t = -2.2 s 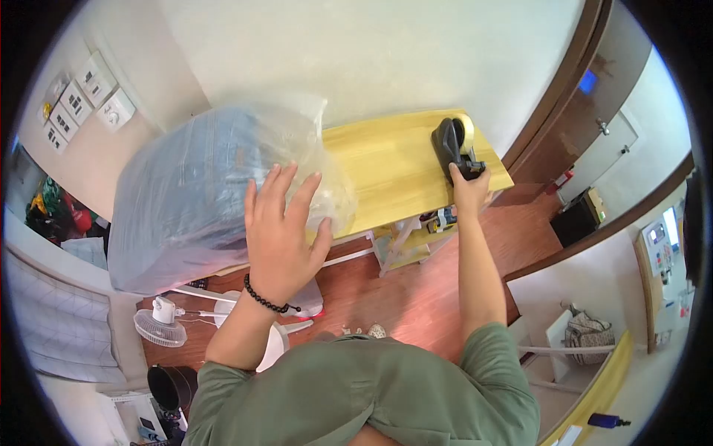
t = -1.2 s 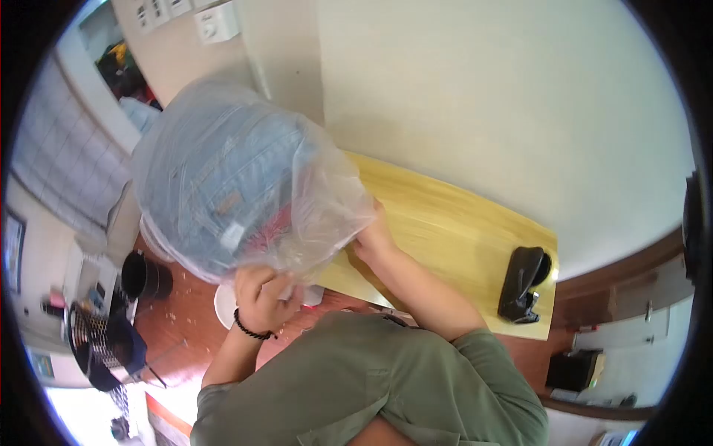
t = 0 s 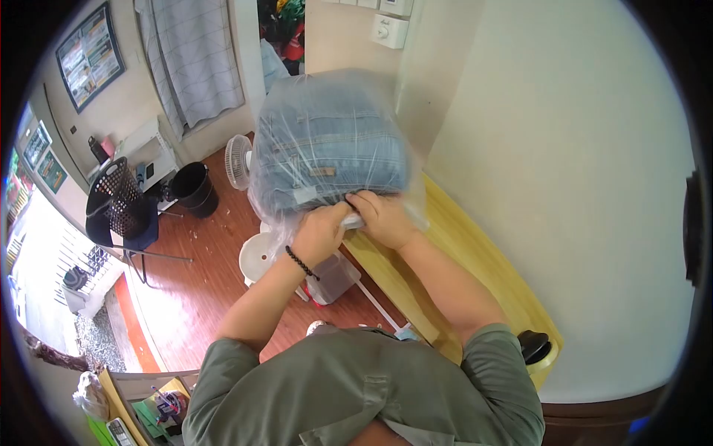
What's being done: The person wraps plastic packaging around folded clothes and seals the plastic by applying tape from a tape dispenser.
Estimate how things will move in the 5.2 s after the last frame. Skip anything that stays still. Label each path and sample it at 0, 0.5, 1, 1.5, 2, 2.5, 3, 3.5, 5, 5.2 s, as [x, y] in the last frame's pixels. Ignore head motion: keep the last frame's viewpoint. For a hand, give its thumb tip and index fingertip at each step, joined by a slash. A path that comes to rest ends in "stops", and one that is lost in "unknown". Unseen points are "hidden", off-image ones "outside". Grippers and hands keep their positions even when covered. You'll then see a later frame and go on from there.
left hand: [342, 222]/[348, 210] [208, 221]/[205, 201] [331, 212]/[335, 204] [347, 202]/[348, 206] [338, 214]/[334, 216] [338, 232]/[346, 220] [336, 202]/[340, 195] [345, 191]/[338, 187] [340, 193]/[339, 189] [337, 193]/[339, 190]
right hand: [357, 219]/[348, 203] [361, 207]/[358, 205] [361, 219]/[366, 219] [336, 234]/[334, 195] [353, 206]/[358, 205] [344, 206]/[349, 203] [372, 206]/[372, 200] [546, 372]/[547, 373] [491, 408]/[483, 412] [480, 407]/[479, 414]

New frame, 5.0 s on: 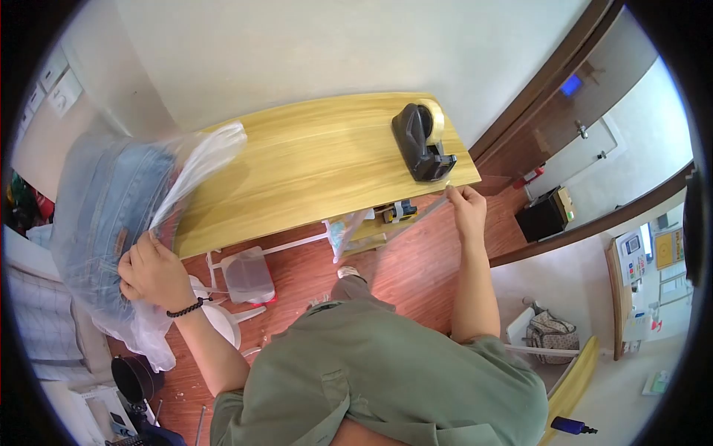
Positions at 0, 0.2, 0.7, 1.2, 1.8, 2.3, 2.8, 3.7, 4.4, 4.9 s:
clear plastic bag of folded clothes: [120, 221] [115, 223] [95, 232] [92, 235] [94, 233] [91, 238] [96, 230] [127, 210] [121, 207] [96, 232]
strip of clear tape: [449, 185] [442, 193] [165, 259] [162, 222] [151, 236] [136, 232] hidden hidden hidden hidden
strip of clear tape: hidden hidden hidden hidden hidden hidden hidden [441, 143] [449, 187] [162, 245]
left hand: [151, 236]/[147, 235] [150, 239]/[147, 236] [150, 243]/[150, 244] [146, 243]/[147, 244] [150, 248]/[147, 244] [150, 247]/[148, 247] [157, 243]/[147, 243] [146, 262]/[140, 263] [145, 265]/[140, 267] [142, 273]/[137, 275]
right hand: [448, 186]/[449, 196] [440, 196]/[448, 200] [181, 258]/[183, 252] [175, 219]/[179, 213] [161, 227]/[163, 224] [145, 221]/[137, 212] [125, 190]/[138, 162] [451, 140]/[444, 148] [449, 192]/[454, 193] [183, 245]/[187, 238]

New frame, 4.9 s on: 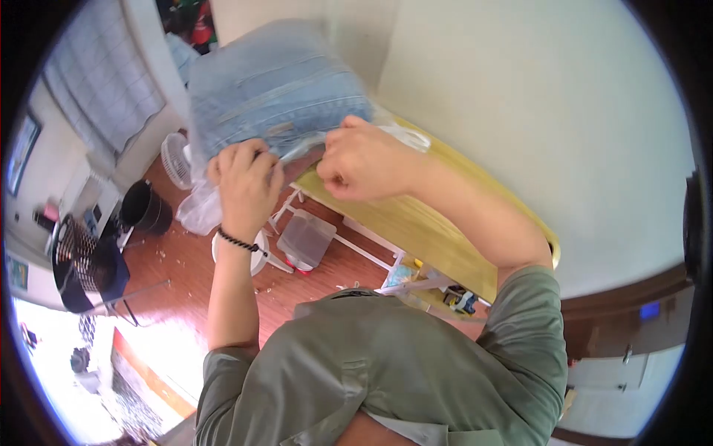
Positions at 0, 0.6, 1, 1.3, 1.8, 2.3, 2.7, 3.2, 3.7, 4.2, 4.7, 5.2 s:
clear plastic bag of folded clothes: [276, 100] [262, 97] [265, 98] [268, 103] [260, 99] [259, 107] [272, 102] [276, 100] [279, 92] [286, 88] [290, 98] [286, 97]
strip of clear tape: [320, 167] [285, 151] [281, 89] hidden hidden hidden hidden hidden hidden hidden hidden hidden
left hand: [276, 166]/[273, 163] [275, 167]/[271, 165] [257, 195]/[241, 185] [260, 228]/[218, 190] [314, 194]/[321, 175] [309, 131]/[317, 130] [269, 198]/[274, 189] [267, 237]/[261, 223] [298, 208]/[304, 202] [288, 196]/[288, 184] [284, 200]/[290, 200] [296, 202]/[313, 198]
right hand: [336, 184]/[345, 183] [299, 154]/[304, 145] [288, 76]/[312, 72] [313, 135]/[332, 141] [396, 164]/[393, 171] [330, 179]/[292, 190] [304, 179]/[281, 177] [302, 188]/[311, 204] [323, 180]/[320, 178] [307, 145]/[291, 121] [297, 225]/[294, 204] [290, 197]/[286, 206]

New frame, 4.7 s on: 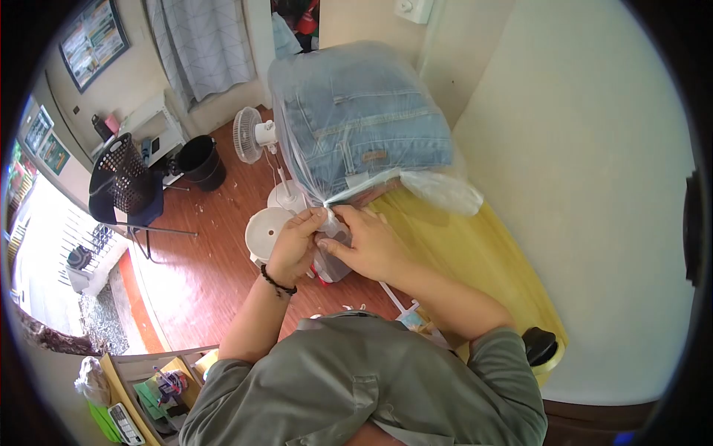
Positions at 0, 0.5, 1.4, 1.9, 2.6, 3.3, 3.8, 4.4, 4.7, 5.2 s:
strip of clear tape: hidden hidden hidden hidden hidden hidden [530, 376] [497, 402] [471, 334] [383, 214]
left hand: [325, 210]/[331, 212] [336, 216]/[352, 218] [338, 209]/[344, 194] [340, 206]/[344, 193] [345, 204]/[346, 201] [345, 198]/[342, 196] [340, 199]/[343, 198] [335, 201]/[342, 199] [363, 250]/[369, 238] [380, 197]/[376, 192]
right hand: [327, 237]/[333, 217] [331, 209]/[325, 216] [371, 200]/[362, 190] [378, 189]/[369, 181] [380, 201]/[372, 193] [489, 300]/[489, 289] [535, 378]/[525, 378] [494, 406]/[490, 406] [470, 358]/[466, 360] [387, 222]/[383, 226]

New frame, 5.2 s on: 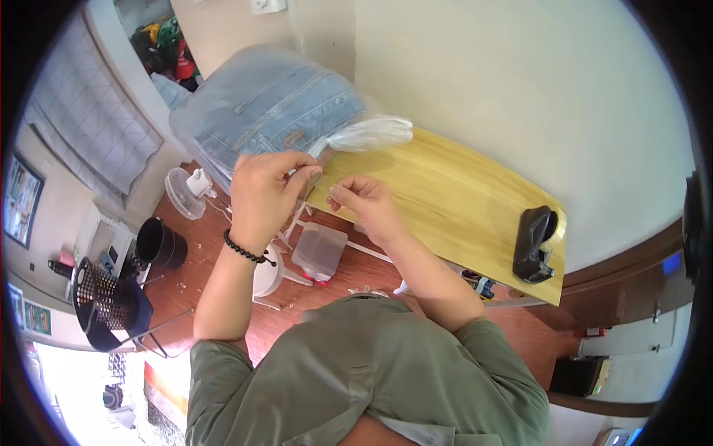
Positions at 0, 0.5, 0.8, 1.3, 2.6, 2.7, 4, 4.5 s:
clear plastic bag of folded clothes: [267, 117] [273, 115] [281, 118] [292, 115] [286, 124] [286, 124] [264, 121] [239, 124]
strip of clear tape: [325, 184] [297, 177] hidden hidden hidden hidden hidden hidden
strip of clear tape: hidden hidden hidden hidden [427, 230] [394, 234] hidden hidden
left hand: [313, 170]/[308, 168] [294, 161]/[294, 156] [267, 141]/[259, 120] [307, 187]/[314, 124] [401, 247]/[396, 207] [383, 236]/[377, 207] [260, 209]/[215, 193] [316, 187]/[320, 162]
right hand: [334, 190]/[333, 195] [295, 182]/[307, 181] [335, 216]/[340, 201] [564, 263]/[564, 267] [430, 242]/[435, 243] [407, 239]/[413, 239] [350, 146]/[353, 141] [311, 211]/[321, 207]

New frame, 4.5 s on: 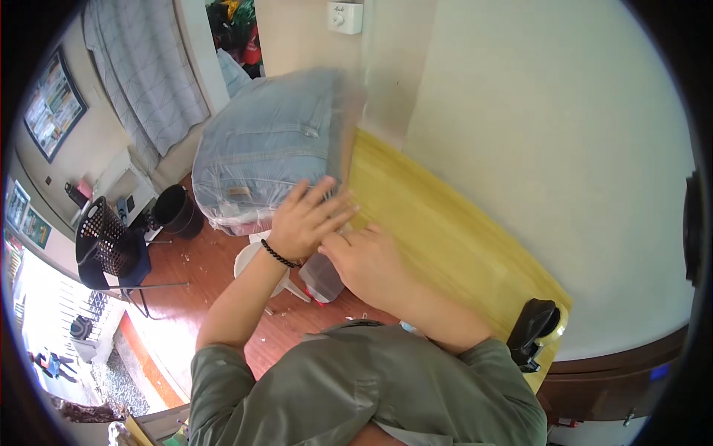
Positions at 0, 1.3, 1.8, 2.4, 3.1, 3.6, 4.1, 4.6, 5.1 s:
clear plastic bag of folded clothes: [278, 147] [262, 159] [264, 158] [264, 159] [271, 154] [277, 147] [272, 140] [264, 154] [258, 160]
left hand: [337, 226]/[347, 205] [353, 223]/[367, 204] [307, 242]/[286, 219] [328, 245]/[344, 239] [330, 207]/[340, 224] [322, 228]/[319, 227] [322, 194]/[336, 193] [317, 231]/[313, 216] [295, 230]/[294, 221]
right hand: [324, 252]/[335, 250] [340, 211]/[334, 199] [326, 210]/[327, 205] [346, 199]/[341, 203] [379, 230]/[382, 226] [354, 233]/[354, 224] [345, 219]/[335, 206] [331, 216]/[331, 217] [312, 226]/[316, 222]

